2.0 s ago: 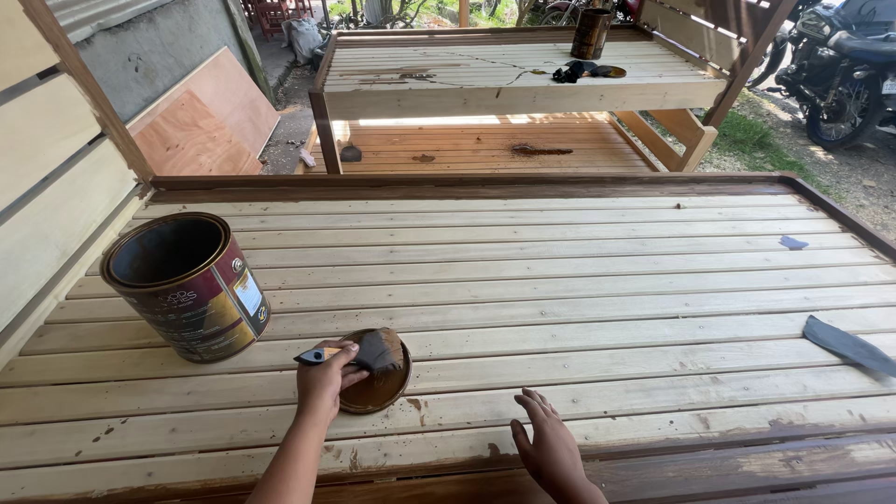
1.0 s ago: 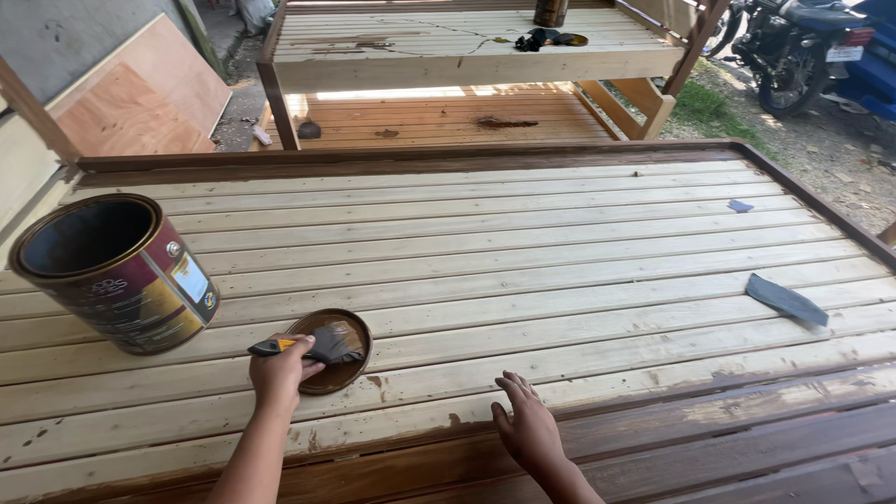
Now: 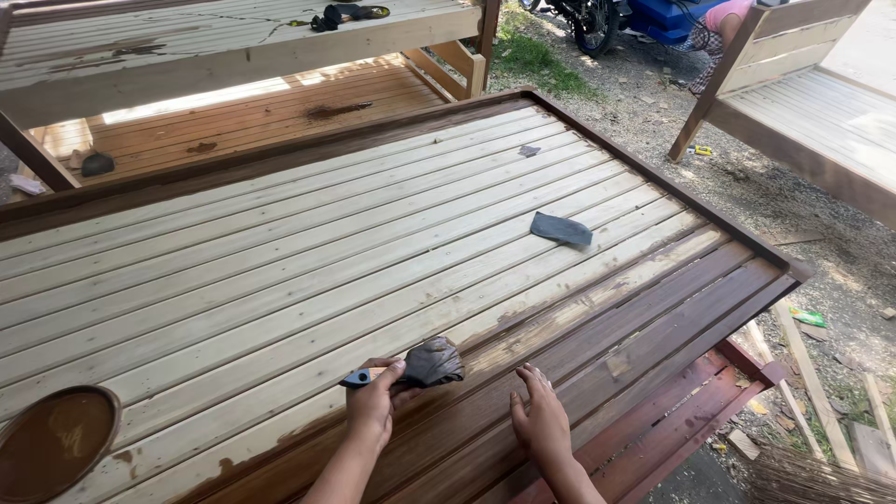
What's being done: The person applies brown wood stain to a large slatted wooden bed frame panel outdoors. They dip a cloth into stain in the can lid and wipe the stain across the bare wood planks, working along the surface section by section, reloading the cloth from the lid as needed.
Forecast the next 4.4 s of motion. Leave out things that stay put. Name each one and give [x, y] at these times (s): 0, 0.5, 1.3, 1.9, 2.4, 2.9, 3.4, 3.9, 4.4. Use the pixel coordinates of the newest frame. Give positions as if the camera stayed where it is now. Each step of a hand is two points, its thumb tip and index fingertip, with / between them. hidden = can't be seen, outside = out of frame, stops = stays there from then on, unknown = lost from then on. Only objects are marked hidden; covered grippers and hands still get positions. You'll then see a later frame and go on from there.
paintbrush wrapped in stained cloth: [416, 367] [474, 359] [447, 363] [252, 456] [377, 414] [514, 362] [341, 447] [395, 414] [377, 417]
left hand: [399, 363]/[398, 364] [461, 354]/[458, 354] [433, 352]/[430, 357] [242, 442]/[240, 450] [400, 423]/[400, 415] [541, 387]/[543, 376] [383, 467]/[377, 443] [416, 439]/[423, 430] [409, 437]/[411, 426]
right hand: [515, 393]/[522, 369] [577, 382]/[581, 357] [571, 391]/[573, 364] [482, 420]/[482, 390] [510, 394]/[507, 365] [592, 350]/[587, 327] [556, 363]/[548, 340] [544, 364]/[539, 341] [545, 358]/[539, 336]

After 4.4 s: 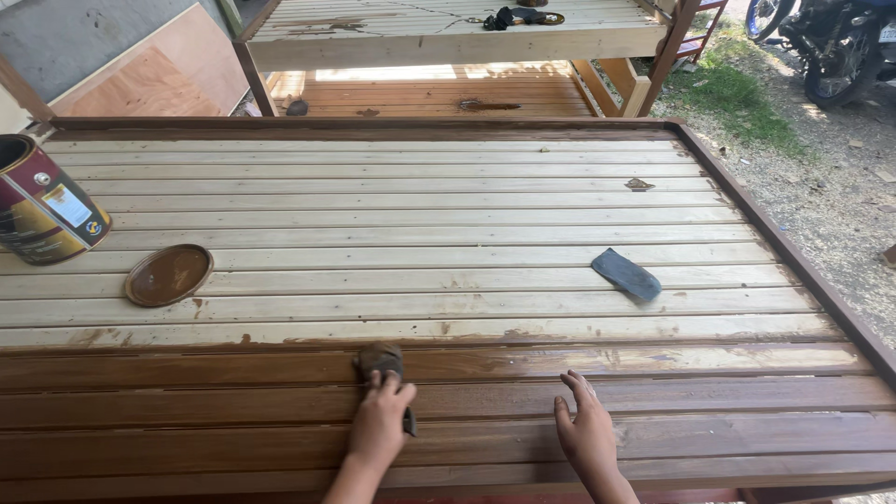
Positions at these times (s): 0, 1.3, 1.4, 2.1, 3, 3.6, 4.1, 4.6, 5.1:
paintbrush wrapped in stained cloth: [382, 372] [562, 352] [580, 359] [491, 330] [763, 350] [628, 339] [632, 344] [583, 336] [568, 357]
left hand: [402, 404]/[406, 394] [561, 352]/[570, 359] [580, 354]/[589, 363] [492, 331]/[495, 328] [764, 353]/[779, 347] [632, 336]/[628, 334] [635, 347]/[629, 339] [582, 320]/[576, 332] [562, 344]/[553, 347]
right hand: [559, 398]/[564, 375] [686, 403]/[686, 379] [684, 402]/[684, 379] [718, 405]/[720, 383] [791, 391]/[785, 367] [754, 404]/[744, 380] [716, 397]/[713, 364] [711, 395]/[707, 369] [714, 390]/[706, 373]

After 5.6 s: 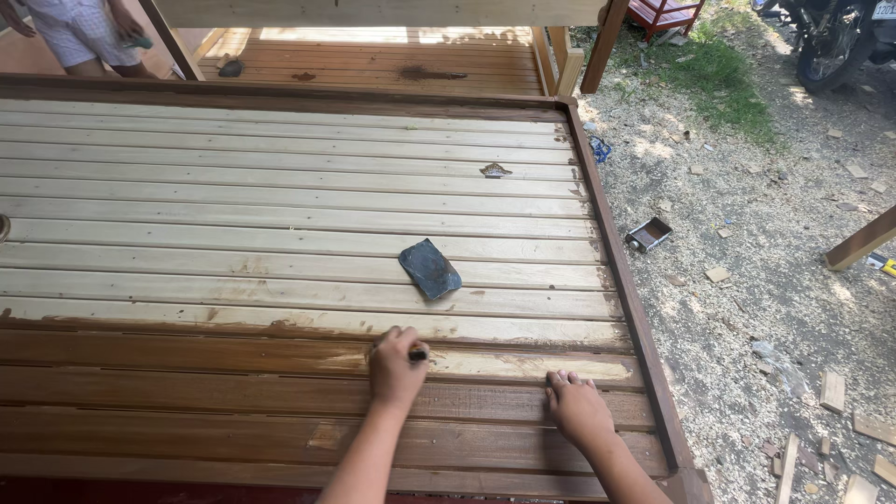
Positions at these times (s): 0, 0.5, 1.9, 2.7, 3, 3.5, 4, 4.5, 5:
paintbrush wrapped in stained cloth: [416, 356] [448, 348] [441, 381] [347, 369] [337, 372] [343, 374] [389, 373] [341, 360] [368, 361]
left hand: [420, 340]/[419, 350] [455, 345]/[451, 345] [451, 394]/[446, 397] [360, 375]/[349, 374] [354, 390]/[335, 370] [329, 402]/[326, 375] [387, 402]/[378, 381] [348, 388]/[337, 371] [362, 377]/[350, 391]
right hand: [549, 389]/[552, 371] [549, 392]/[549, 372] [559, 392]/[558, 367] [543, 384]/[553, 361] [546, 392]/[556, 373] [518, 389]/[525, 372] [504, 388]/[508, 372] [521, 388]/[525, 370] [534, 380]/[538, 364]

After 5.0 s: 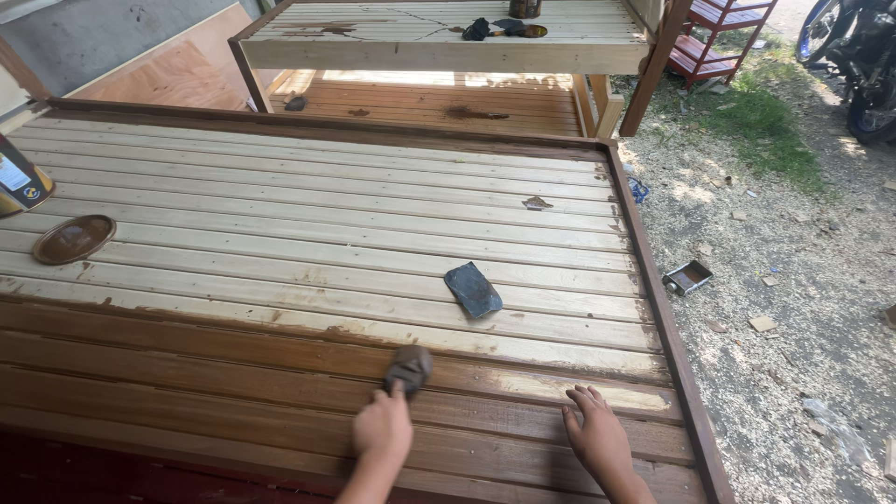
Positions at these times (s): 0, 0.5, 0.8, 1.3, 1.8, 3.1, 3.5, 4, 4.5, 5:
paintbrush wrapped in stained cloth: [405, 377] [521, 407] [399, 381] [568, 406] [559, 395] [485, 385] [626, 404] [595, 405] [583, 405] [600, 397]
left hand: [399, 391]/[386, 404] [517, 443]/[512, 413] [402, 404]/[395, 391] [553, 429]/[552, 414] [558, 422]/[548, 401] [463, 400]/[479, 386] [614, 410]/[611, 411] [582, 412]/[572, 414] [556, 419]/[573, 405] [574, 410]/[589, 395]
right hand: [567, 410]/[572, 394] [586, 417]/[590, 399] [606, 420]/[607, 403] [642, 435]/[643, 415] [642, 447]/[644, 423] [616, 431]/[617, 413] [659, 445]/[662, 427] [680, 465]/[686, 445] [652, 467]/[678, 435] [662, 489]/[696, 461]

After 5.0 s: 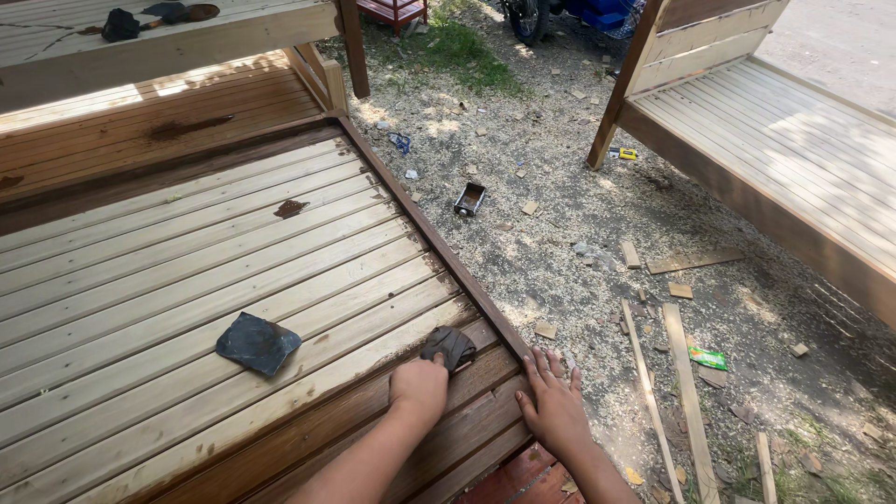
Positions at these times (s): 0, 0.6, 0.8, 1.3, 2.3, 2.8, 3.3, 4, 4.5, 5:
paintbrush wrapped in stained cloth: [444, 351] [445, 349] [378, 384] [388, 379] [241, 470] [378, 378] [457, 343] outside [346, 403] [476, 328]
left hand: [429, 379]/[435, 356] [428, 363]/[437, 353] [352, 401]/[372, 390] [355, 408]/[385, 384] outside/[231, 477] [371, 406]/[376, 384] [456, 366]/[454, 362] outside [356, 417]/[347, 412] [491, 351]/[491, 351]
right hand: [519, 393]/[529, 354] [505, 395]/[516, 359] [493, 387]/[504, 350] [496, 396]/[508, 360] [495, 396]/[500, 358] [483, 407]/[485, 367] [508, 394]/[513, 356] [441, 417]/[438, 376] [480, 408]/[482, 371] [528, 402]/[532, 364]

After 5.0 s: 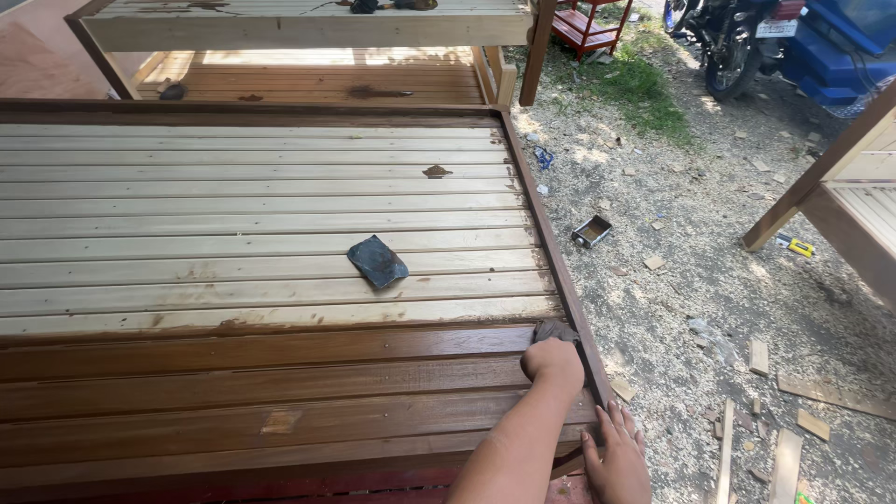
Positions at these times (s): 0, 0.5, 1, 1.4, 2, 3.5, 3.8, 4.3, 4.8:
paintbrush wrapped in stained cloth: [554, 337] [385, 346] [212, 357] [42, 359] [395, 342] [82, 368] [198, 360] [377, 356] [119, 370]
left hand: [561, 364]/[560, 366] [376, 364]/[380, 367] [197, 369]/[200, 388] [44, 377]/[57, 385] [397, 367]/[398, 369] [86, 379]/[91, 388] [204, 379]/[207, 380] [374, 383]/[372, 365] [107, 386]/[107, 390]
right hand: [579, 427]/[597, 395] [499, 390]/[509, 358] [421, 390]/[434, 357] [400, 398]/[415, 364] [424, 378]/[439, 346] [319, 385]/[333, 357] [363, 395]/[374, 366] [416, 396]/[426, 368] [352, 398]/[361, 370]

